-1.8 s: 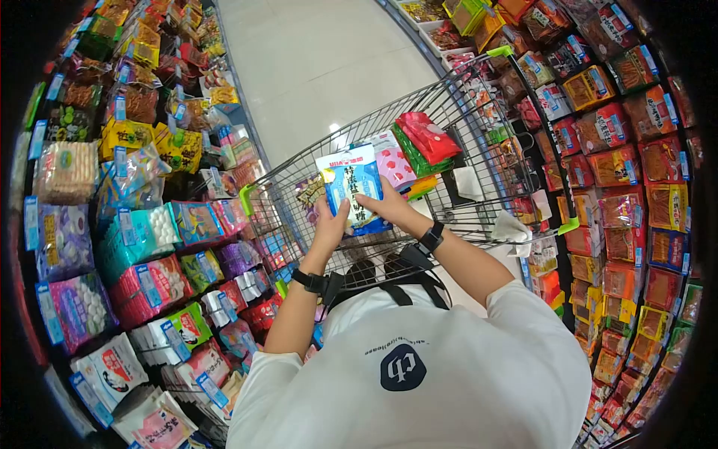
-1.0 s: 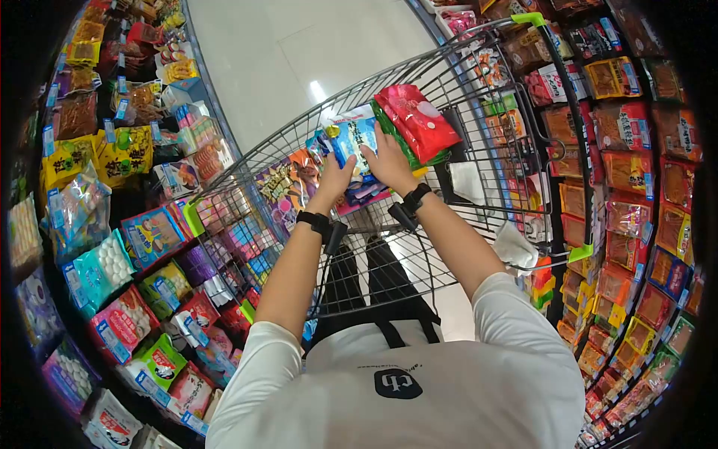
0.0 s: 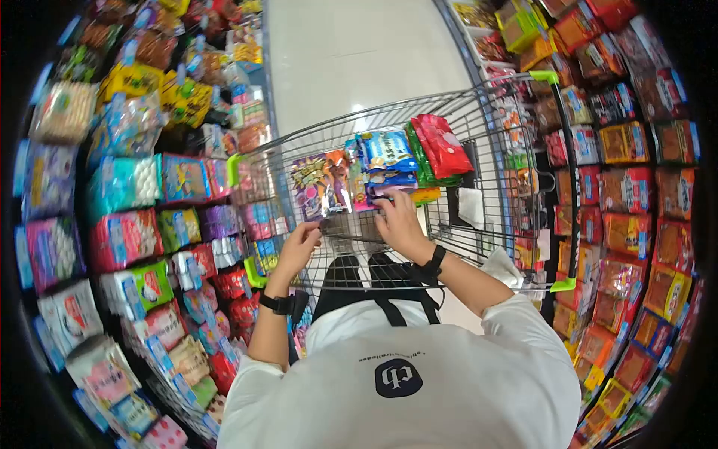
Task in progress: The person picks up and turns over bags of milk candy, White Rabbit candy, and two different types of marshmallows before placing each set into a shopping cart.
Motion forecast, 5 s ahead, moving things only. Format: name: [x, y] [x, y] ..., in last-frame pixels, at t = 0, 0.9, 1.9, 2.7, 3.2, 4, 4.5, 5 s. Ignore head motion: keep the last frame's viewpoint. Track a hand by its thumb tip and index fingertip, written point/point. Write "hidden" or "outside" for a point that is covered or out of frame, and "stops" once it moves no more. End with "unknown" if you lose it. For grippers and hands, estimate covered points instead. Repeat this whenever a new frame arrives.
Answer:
wire shopping cart: [404, 189] [378, 206] [333, 120] [225, 166] stops
pink and white milk candy bag: [105, 376] [105, 376] [105, 376] [105, 376] [104, 379] [151, 376] [159, 392] [161, 389]
left hand: [316, 230]/[317, 225] [252, 265]/[254, 266] [208, 202]/[212, 199] [124, 397]/[120, 401] [114, 391]/[111, 398] [166, 385]/[161, 384] [171, 410]/[167, 399] [173, 413]/[172, 401]
right hand: [381, 215]/[379, 202] [420, 282]/[423, 277] [396, 218]/[408, 203] [113, 382]/[88, 356] [109, 378]/[91, 358] [148, 376]/[137, 362] [130, 350]/[122, 338] unknown

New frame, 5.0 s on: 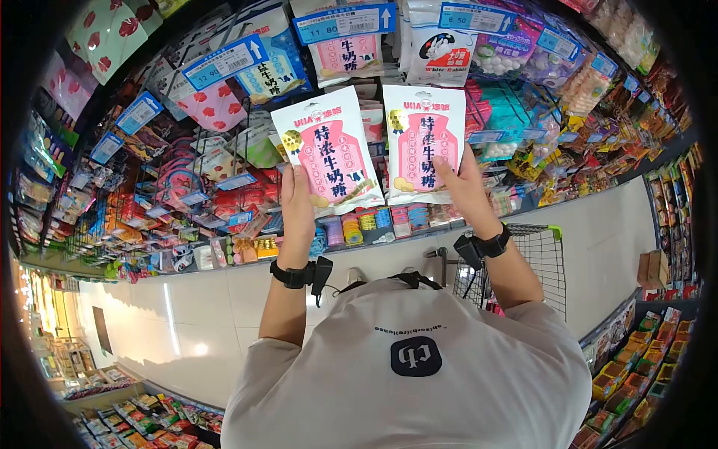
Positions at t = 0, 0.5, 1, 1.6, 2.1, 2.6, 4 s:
pink and white milk candy bag: [329, 155] [365, 156] [370, 147] [407, 145] [438, 145] [429, 143] hidden
pink and white milk candy bag: [411, 142] [412, 143] [405, 137] [396, 129] [375, 135] [338, 134] [388, 147]
left hand: [295, 166]/[308, 165] [342, 164]/[346, 161] [369, 174]/[353, 152] [373, 174]/[373, 144] [354, 172]/[350, 147] [301, 163]/[309, 142] [382, 180]/[365, 150]

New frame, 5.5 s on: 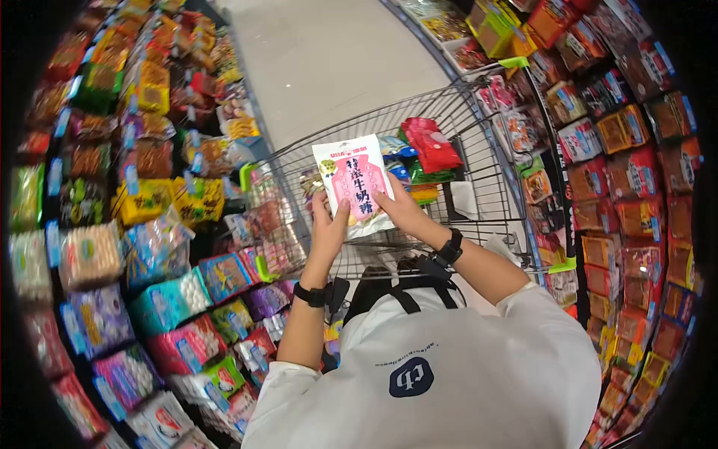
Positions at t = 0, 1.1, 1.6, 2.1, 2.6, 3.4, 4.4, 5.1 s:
wire shopping cart: [415, 185] [415, 185] [415, 185] [415, 185] [415, 185] [408, 186] [357, 115] [332, 94]
pink and white milk candy bag: [356, 186] [379, 137] [380, 135] [381, 132] [383, 130] [319, 60] stops
left hand: [345, 200]/[334, 191] [377, 157]/[366, 164] [380, 155]/[367, 156] [374, 150]/[365, 153] [379, 152]/[374, 156] [309, 261]/[308, 266] [290, 190]/[289, 197] [282, 173]/[280, 174]
right hand: [372, 193]/[375, 174] [392, 151]/[404, 141] [394, 145]/[407, 143] [391, 150]/[399, 139] [390, 150]/[401, 137] [453, 247]/[456, 248] [418, 161]/[426, 168] [387, 143]/[392, 140]

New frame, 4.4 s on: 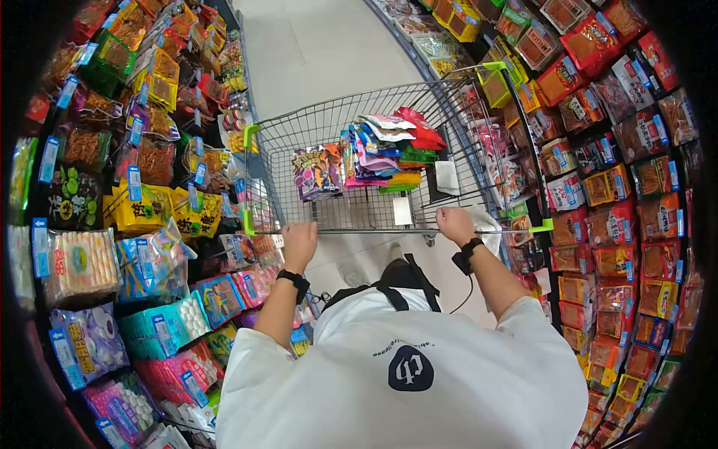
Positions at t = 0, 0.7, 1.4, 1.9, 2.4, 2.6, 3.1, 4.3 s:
wire shopping cart: [387, 159] [365, 135] [275, 175] stops
White Rabbit candy bag: hidden outside outside outside outside outside outside [206, 447]
left hand: [312, 224]/[308, 230] [305, 206]/[301, 205] [253, 363]/[248, 355] [212, 442]/[206, 440] outside outside outside outside
right hand: [439, 211]/[443, 217] [411, 189]/[414, 187] [225, 306]/[219, 302] [186, 403]/[181, 403] [184, 447]/[161, 436] outside/[146, 440] outside/[156, 448] [202, 447]/[194, 442]

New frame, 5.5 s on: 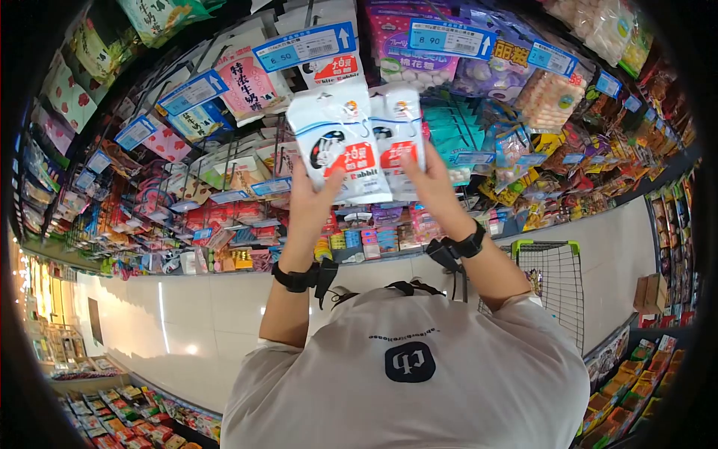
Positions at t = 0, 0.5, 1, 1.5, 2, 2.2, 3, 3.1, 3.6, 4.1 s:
White Rabbit candy bag: [337, 146] [364, 146] hidden hidden hidden [325, 132] [330, 153] [331, 155] [334, 154] [337, 141]
White Rabbit candy bag: [395, 144] [393, 133] [390, 120] [379, 156] [375, 157] [375, 158] [407, 145] [416, 147] [419, 150] [392, 151]
left hand: [333, 168]/[325, 157] [371, 181]/[348, 153] [387, 194]/[373, 155] [371, 192]/[352, 160] [360, 187]/[349, 161] [342, 181]/[345, 163] [312, 178]/[323, 166] [300, 178]/[314, 167] [297, 179]/[314, 167] [335, 171]/[348, 162]
right hand: [400, 158]/[403, 138] [378, 179]/[394, 142] [385, 165]/[392, 132] [397, 176]/[397, 146] [387, 183]/[394, 141] [386, 185]/[392, 139] [417, 162]/[413, 142] [429, 160]/[425, 141] [453, 149]/[432, 145] [432, 149]/[409, 141]

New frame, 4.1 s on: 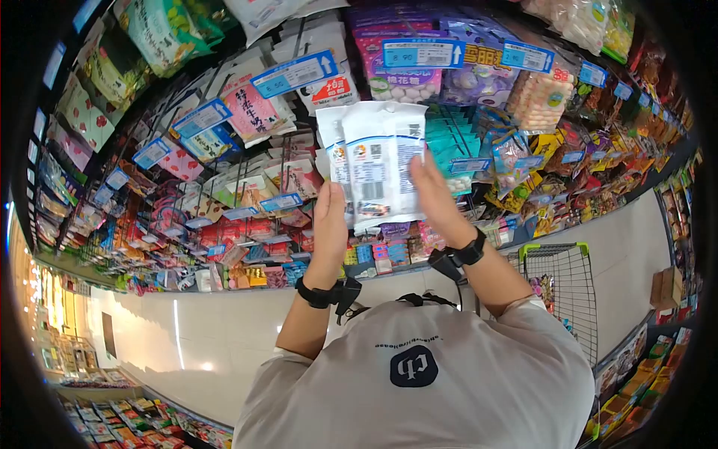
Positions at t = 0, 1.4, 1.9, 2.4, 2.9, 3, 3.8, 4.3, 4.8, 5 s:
wire shopping cart: [555, 287] [555, 287] [555, 287] [555, 287] [555, 287] [555, 287] [555, 287] [555, 287] [591, 341] [614, 327]
White Rabbit candy bag: [332, 157] [582, 332] [600, 336] [594, 307] [579, 294] [577, 295] [582, 298] [609, 302] stops
left hand: [331, 184]/[345, 176] [554, 313]/[557, 298] [575, 319]/[571, 308] [569, 302]/[565, 299] [550, 296]/[548, 290] [549, 296]/[547, 290] [552, 293]/[549, 285] [546, 285]/[542, 281] [550, 274]/[544, 272] [561, 266]/[553, 264]
right hand: [419, 158]/[399, 153] [563, 326]/[565, 315] [577, 328]/[577, 329] [567, 307]/[569, 313] [554, 299]/[559, 308] [553, 300]/[556, 307] [555, 304]/[559, 309] [542, 370]/[540, 371] [540, 379]/[535, 383] [550, 371]/[544, 375]

